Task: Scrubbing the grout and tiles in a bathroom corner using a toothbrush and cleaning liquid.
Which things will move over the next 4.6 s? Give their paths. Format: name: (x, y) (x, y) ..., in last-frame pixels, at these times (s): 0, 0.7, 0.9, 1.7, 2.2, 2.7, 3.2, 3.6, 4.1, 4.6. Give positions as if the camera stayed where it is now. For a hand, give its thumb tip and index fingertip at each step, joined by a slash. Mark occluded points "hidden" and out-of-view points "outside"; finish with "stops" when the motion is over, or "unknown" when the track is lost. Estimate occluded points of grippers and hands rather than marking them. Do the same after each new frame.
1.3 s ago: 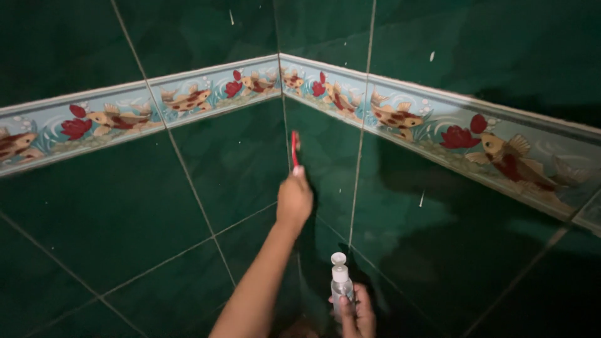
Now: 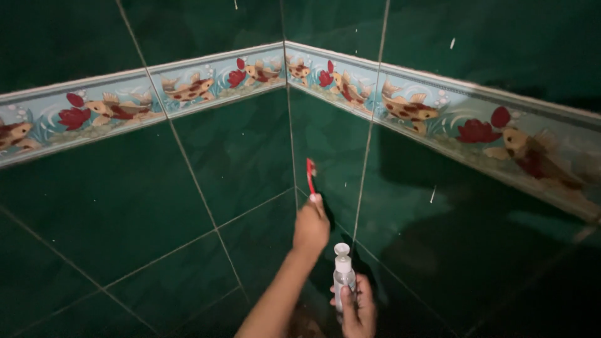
red toothbrush: (311, 184) (321, 206) (332, 208) (309, 184) (317, 192) (312, 190) (312, 209) (331, 239) (336, 239) (291, 153)
small clear bottle with white flip cap: (345, 283) (352, 283) (356, 280) (357, 279) (352, 280) (354, 277) (349, 278) (350, 277) (347, 278) (344, 279)
left hand: (318, 198)/(321, 214) (328, 221)/(326, 228) (336, 220)/(332, 229) (319, 197)/(322, 211) (326, 204)/(325, 212) (322, 207)/(321, 216) (322, 228)/(323, 241) (328, 243)/(325, 250) (332, 244)/(327, 249) (299, 165)/(300, 178)
right hand: (344, 288)/(342, 278) (352, 286)/(350, 275) (356, 285)/(356, 274) (358, 287)/(356, 277) (351, 286)/(351, 275) (355, 288)/(356, 276) (352, 286)/(353, 275) (353, 284)/(349, 273) (351, 282)/(349, 269) (345, 280)/(345, 269)

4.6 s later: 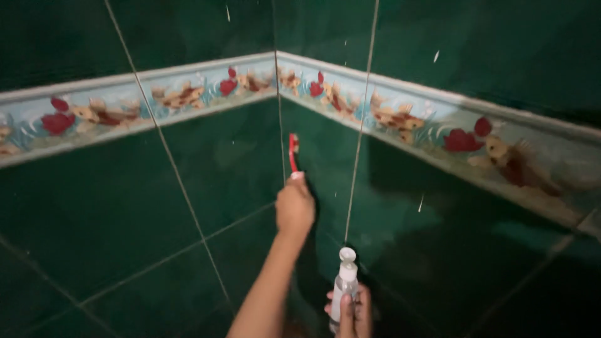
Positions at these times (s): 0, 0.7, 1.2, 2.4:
red toothbrush: (294, 161) (320, 148) (348, 206) (266, 223)
small clear bottle with white flip cap: (345, 289) (358, 275) (359, 274) (341, 282)
left hand: (302, 174)/(302, 187) (336, 172)/(326, 179) (340, 215)/(331, 213) (257, 240)/(250, 250)
right hand: (346, 290)/(345, 279) (361, 280)/(358, 268) (362, 281)/(359, 269) (344, 286)/(340, 279)

